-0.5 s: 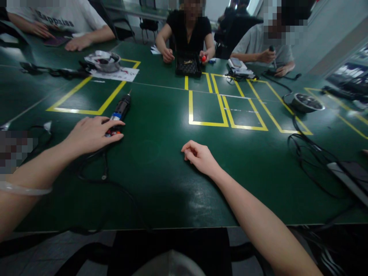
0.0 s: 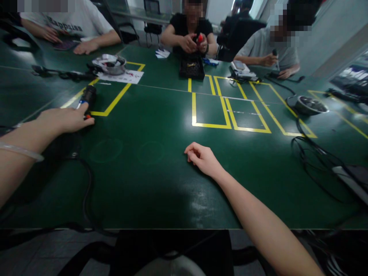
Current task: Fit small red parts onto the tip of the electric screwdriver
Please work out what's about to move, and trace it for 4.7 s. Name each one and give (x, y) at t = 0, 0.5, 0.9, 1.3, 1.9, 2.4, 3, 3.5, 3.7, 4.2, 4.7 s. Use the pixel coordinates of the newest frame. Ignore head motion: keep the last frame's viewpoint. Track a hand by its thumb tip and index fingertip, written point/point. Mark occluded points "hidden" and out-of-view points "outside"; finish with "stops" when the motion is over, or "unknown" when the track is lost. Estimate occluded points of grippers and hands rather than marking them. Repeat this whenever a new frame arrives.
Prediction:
black and blue electric screwdriver: hidden (87, 106) (131, 124) (177, 140) stops
right hand: (189, 154)/(185, 155) (188, 155)/(185, 155) (187, 155)/(185, 155) (182, 157)/(185, 156) (186, 160)/(186, 156) (183, 161)/(187, 159) (184, 162)/(186, 161) (183, 160)/(187, 161) (183, 160)/(187, 161) (185, 158)/(186, 160) (188, 154)/(187, 152)

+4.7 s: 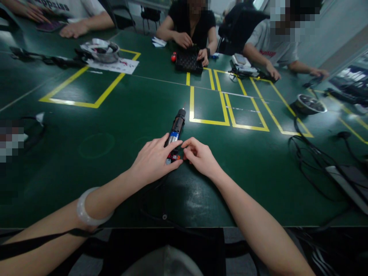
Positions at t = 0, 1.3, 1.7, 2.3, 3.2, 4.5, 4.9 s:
black and blue electric screwdriver: (175, 136) hidden (67, 97) (141, 125) (179, 137) stops
right hand: (184, 151)/(183, 149) (184, 152)/(182, 154) (182, 153)/(180, 155) (182, 153)/(180, 154) (182, 155)/(185, 150) (180, 153)/(185, 154) (180, 160)/(184, 155)

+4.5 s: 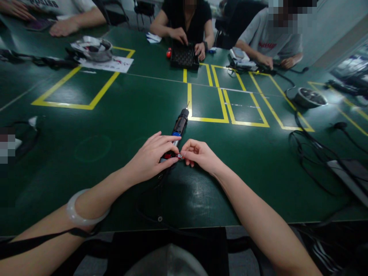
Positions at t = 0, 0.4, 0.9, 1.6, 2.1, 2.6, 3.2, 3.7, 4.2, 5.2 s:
black and blue electric screwdriver: (177, 136) (176, 136) (176, 137) (176, 137) (177, 137) (177, 137) (177, 137) (177, 137) (178, 137) (91, 103)
left hand: (177, 158)/(177, 156) (176, 157)/(176, 154) (171, 150)/(178, 140) (172, 150)/(179, 140) (172, 150)/(179, 141) (172, 151)/(180, 143) (182, 164)/(181, 143) (180, 162)/(182, 145) (178, 161)/(182, 147) (103, 115)/(97, 108)
right hand: (179, 154)/(184, 154) (179, 160)/(183, 155) (179, 165)/(183, 158) (178, 164)/(181, 163) (181, 162)/(180, 163) (179, 163)/(179, 159) (181, 162)/(182, 162) (181, 161)/(183, 163) (183, 161)/(182, 163) (181, 155)/(182, 158)

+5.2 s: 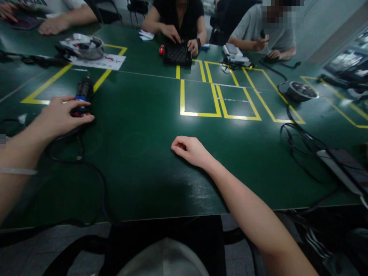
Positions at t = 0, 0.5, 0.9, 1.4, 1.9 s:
black and blue electric screwdriver: (82, 100) (66, 94) (66, 95) (118, 114) (168, 127)
left hand: (95, 112)/(88, 105) (87, 111)/(72, 97) (75, 109)/(71, 98) (126, 130)/(127, 123) (172, 144)/(175, 143)

